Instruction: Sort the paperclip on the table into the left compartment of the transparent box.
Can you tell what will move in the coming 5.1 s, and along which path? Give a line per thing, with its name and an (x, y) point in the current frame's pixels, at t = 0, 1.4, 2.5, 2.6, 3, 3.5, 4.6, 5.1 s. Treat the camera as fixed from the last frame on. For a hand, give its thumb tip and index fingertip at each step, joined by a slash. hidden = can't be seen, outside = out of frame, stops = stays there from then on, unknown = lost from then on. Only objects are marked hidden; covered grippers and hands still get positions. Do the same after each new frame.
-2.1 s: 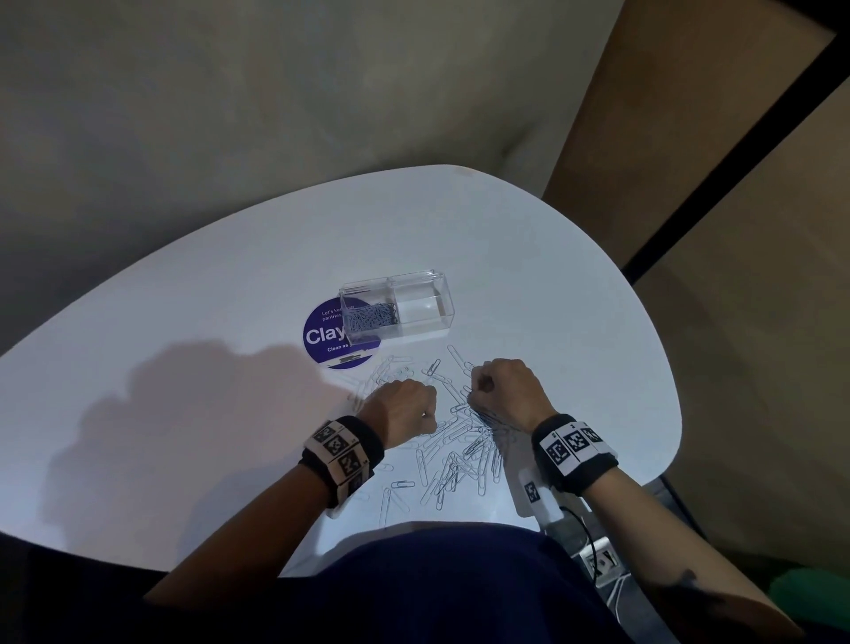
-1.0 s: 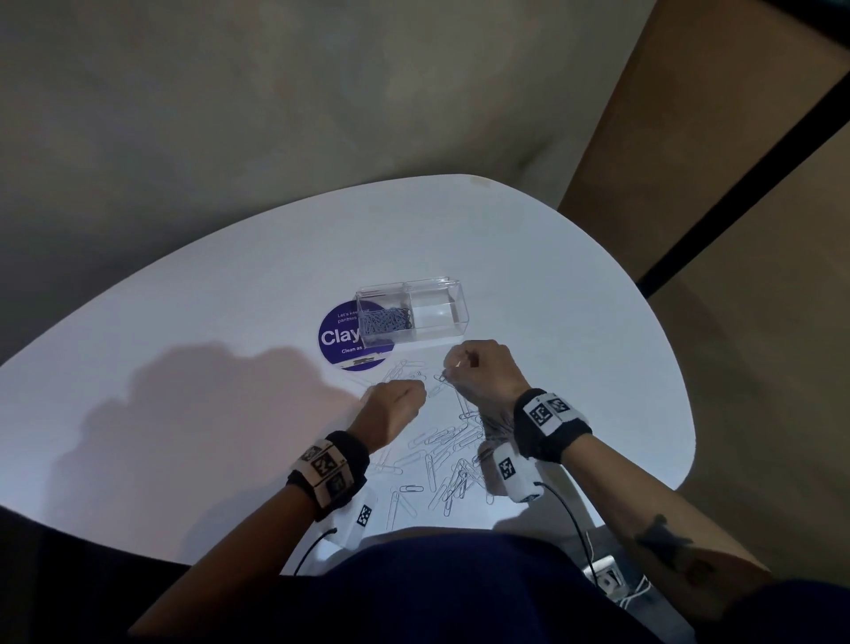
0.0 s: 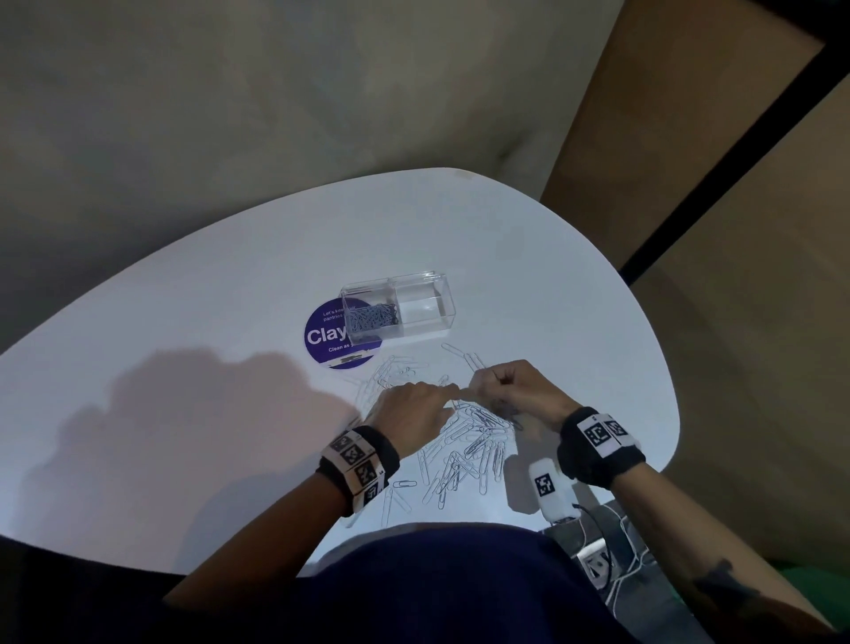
bunch of blue paperclips: (505, 381) (516, 409) (513, 414) (512, 415) (524, 399) hidden (457, 395) (470, 387)
left hand: (453, 408)/(461, 390) (430, 417)/(423, 411) (434, 400)/(438, 406) (446, 388)/(432, 401) (449, 411)/(445, 401) (426, 412)/(444, 404) (421, 415)/(417, 413) (384, 360)/(381, 363)
right hand: (476, 395)/(495, 406) (511, 430)/(513, 426) (497, 433)/(510, 430) (498, 431)/(505, 433) (500, 419)/(501, 414) (505, 399)/(514, 411) (448, 415)/(460, 415) (451, 381)/(439, 380)

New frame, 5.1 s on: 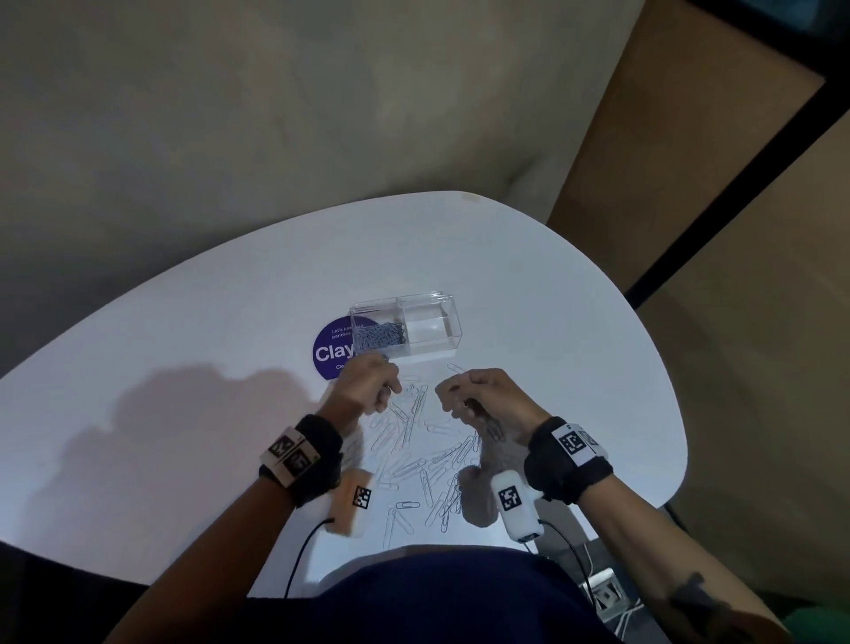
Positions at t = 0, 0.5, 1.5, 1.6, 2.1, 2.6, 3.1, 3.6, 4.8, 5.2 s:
bunch of blue paperclips: (475, 408) (394, 345) hidden hidden hidden hidden hidden hidden hidden hidden
bunch of blue paperclips: hidden hidden hidden hidden hidden (481, 447) (485, 436) (464, 438) (461, 431) (458, 431)
small bunch of blue paperclips: hidden hidden hidden hidden hidden (428, 491) (426, 489) (421, 481) (394, 499) (389, 480)
left hand: (391, 379)/(388, 382) (365, 323)/(386, 320) (454, 507)/(466, 484) (452, 512)/(468, 488) (437, 505)/(441, 500) (432, 496)/(431, 498) (417, 496)/(415, 498) (401, 489)/(404, 489) (403, 501)/(404, 501) (398, 486)/(391, 491)
right hand: (457, 401)/(445, 400) (409, 352)/(408, 361) (491, 428)/(477, 431) (492, 458)/(486, 459) (467, 496)/(446, 492) (464, 466)/(464, 465) (461, 455)/(460, 451) (454, 448)/(460, 449) (454, 447)/(455, 441) (454, 445)/(457, 449)

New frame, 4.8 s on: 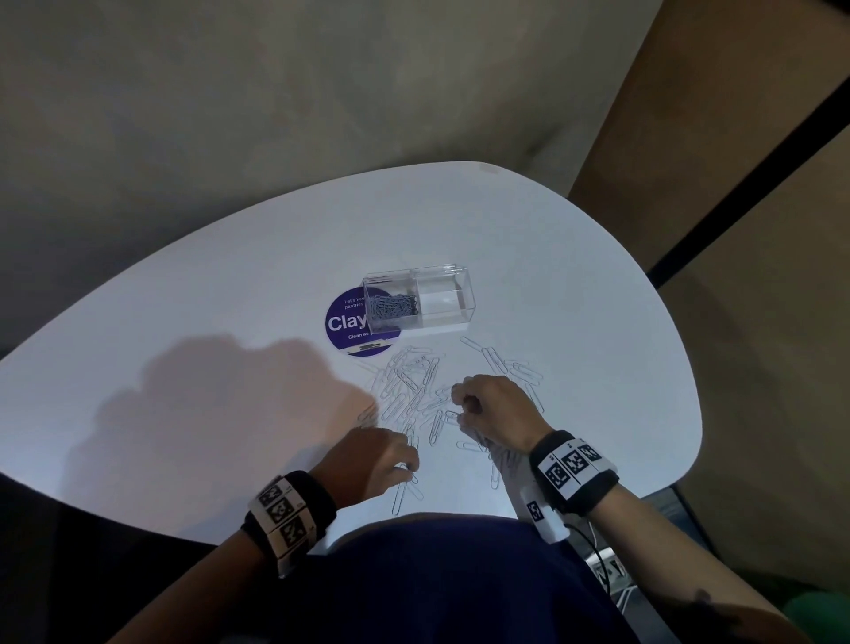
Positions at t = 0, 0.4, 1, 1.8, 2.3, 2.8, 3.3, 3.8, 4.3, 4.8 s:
bunch of blue paperclips: (471, 404) (468, 403) (518, 389) (523, 395) (549, 390) (538, 401) (544, 397) (566, 408) (523, 405) (547, 398)
small bunch of blue paperclips: (402, 466) (398, 447) (406, 410) (436, 412) hidden hidden hidden hidden hidden (465, 404)
left hand: (412, 468)/(412, 469) (406, 454)/(400, 458) (414, 411)/(424, 404) (431, 415)/(438, 420) (475, 408)/(494, 402) (425, 397)/(438, 401) (483, 420)/(483, 417) (466, 403)/(461, 406) (474, 416)/(459, 416) (480, 401)/(481, 411)
right hand: (464, 419)/(465, 413) (463, 417)/(466, 420) (506, 381)/(508, 395) (517, 412)/(519, 412) (520, 404)/(524, 399) (521, 417)/(517, 408) (531, 408)/(533, 411) (557, 398)/(553, 398) (505, 414)/(514, 418) (517, 407)/(539, 415)

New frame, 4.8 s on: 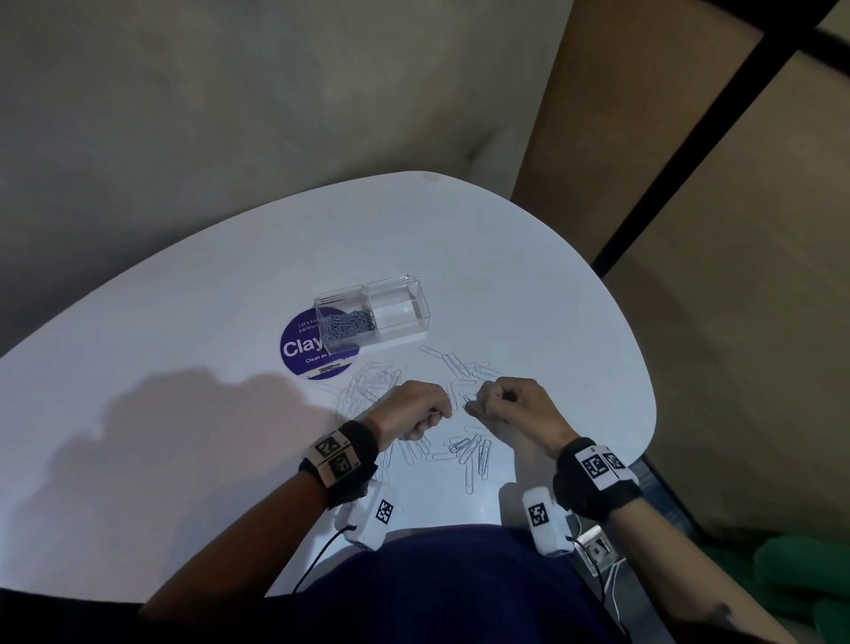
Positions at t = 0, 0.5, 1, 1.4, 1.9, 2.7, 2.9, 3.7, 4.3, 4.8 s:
bunch of blue paperclips: (509, 397) (509, 414) (493, 404) (490, 405) (522, 400) (510, 398) (503, 394) (503, 400) (498, 407) (521, 411)
small bunch of blue paperclips: (430, 414) (437, 431) hidden hidden hidden hidden hidden hidden hidden hidden
left hand: (444, 409)/(447, 418) (447, 437)/(444, 437) (429, 426)/(442, 423) (447, 415)/(427, 419) (441, 418)/(442, 433) (425, 427)/(414, 430) (421, 427)/(432, 424) (430, 408)/(424, 431) (448, 438)/(455, 435) (446, 436)/(465, 431)
right hand: (480, 410)/(503, 415) (502, 412)/(483, 413) (477, 418)/(486, 417) (472, 424)/(488, 428) (506, 392)/(512, 408) (496, 409)/(501, 412) (495, 408)/(499, 413) (504, 414)/(502, 416) (488, 428)/(503, 425) (506, 409)/(501, 412)

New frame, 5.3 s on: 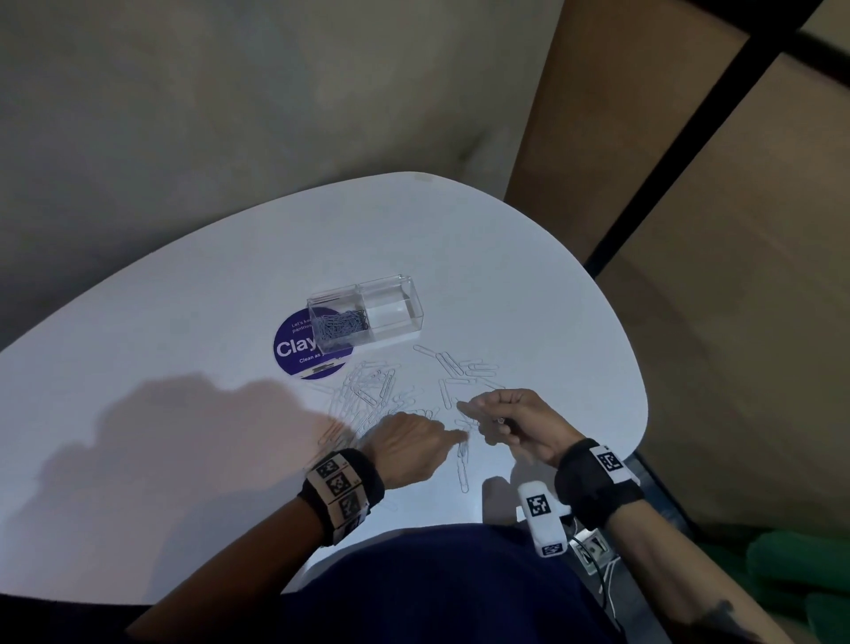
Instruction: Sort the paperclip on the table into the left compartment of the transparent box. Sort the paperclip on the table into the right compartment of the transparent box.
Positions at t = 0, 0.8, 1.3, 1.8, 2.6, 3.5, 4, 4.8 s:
bunch of blue paperclips: (509, 425) (444, 416) (468, 404) (465, 406) (451, 420) (341, 321) (332, 324) hidden
small bunch of blue paperclips: hidden (409, 416) (414, 417) (419, 418) (329, 378) (319, 318) hidden hidden
pile of white paperclips: hidden hidden hidden hidden (376, 434) (376, 434) (376, 434) (398, 422)
left hand: (441, 438)/(462, 432) (407, 413)/(407, 412) (398, 414)/(413, 392) (417, 412)/(416, 418) (327, 379)/(328, 393) (299, 316)/(323, 314) (310, 421)/(313, 398) (399, 473)/(383, 405)
right hand: (472, 405)/(473, 414) (431, 435)/(441, 431) (456, 411)/(465, 421) (440, 416)/(450, 427) (436, 442)/(453, 435) (363, 325)/(345, 332) (342, 330)/(336, 331) (419, 422)/(422, 401)

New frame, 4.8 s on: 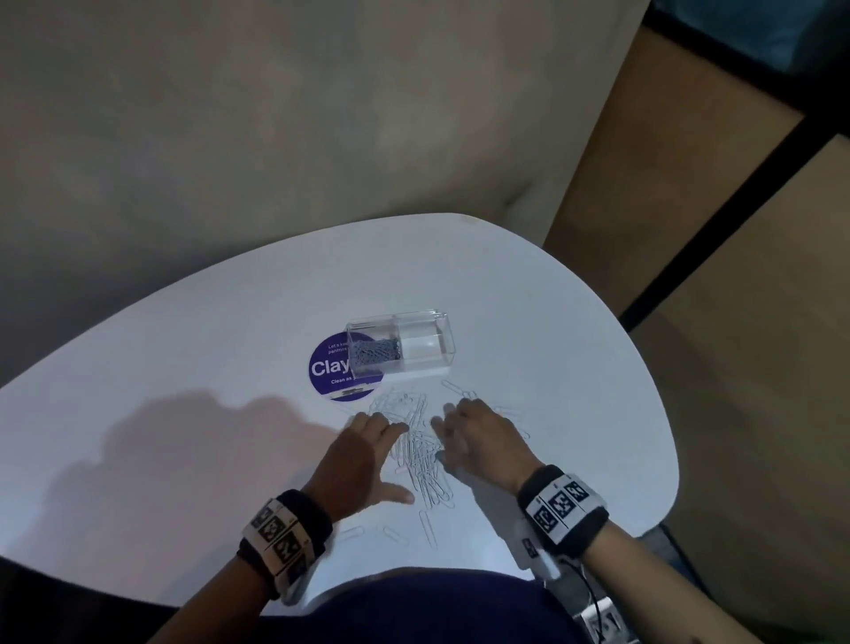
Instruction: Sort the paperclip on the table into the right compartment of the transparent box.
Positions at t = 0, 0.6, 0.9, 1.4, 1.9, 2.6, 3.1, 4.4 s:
bunch of white paperclips: hidden hidden (418, 437) (393, 414) (424, 327) hidden hidden (424, 345)
bunch of white paperclips: hidden hidden hidden (424, 427) (446, 410) (421, 319) (415, 333) (428, 346)
left hand: (416, 506)/(407, 436) (416, 482)/(423, 440) (408, 448)/(414, 436) (393, 418)/(390, 420) (422, 334)/(424, 332) (378, 382)/(379, 385) (368, 425)/(378, 416) (395, 461)/(397, 433)
right hand: (441, 457)/(445, 437) (460, 455)/(452, 444) (434, 475)/(437, 426) (446, 437)/(433, 437) (445, 421)/(442, 417) (424, 330)/(417, 325) (425, 335)/(413, 330) (449, 471)/(441, 434)

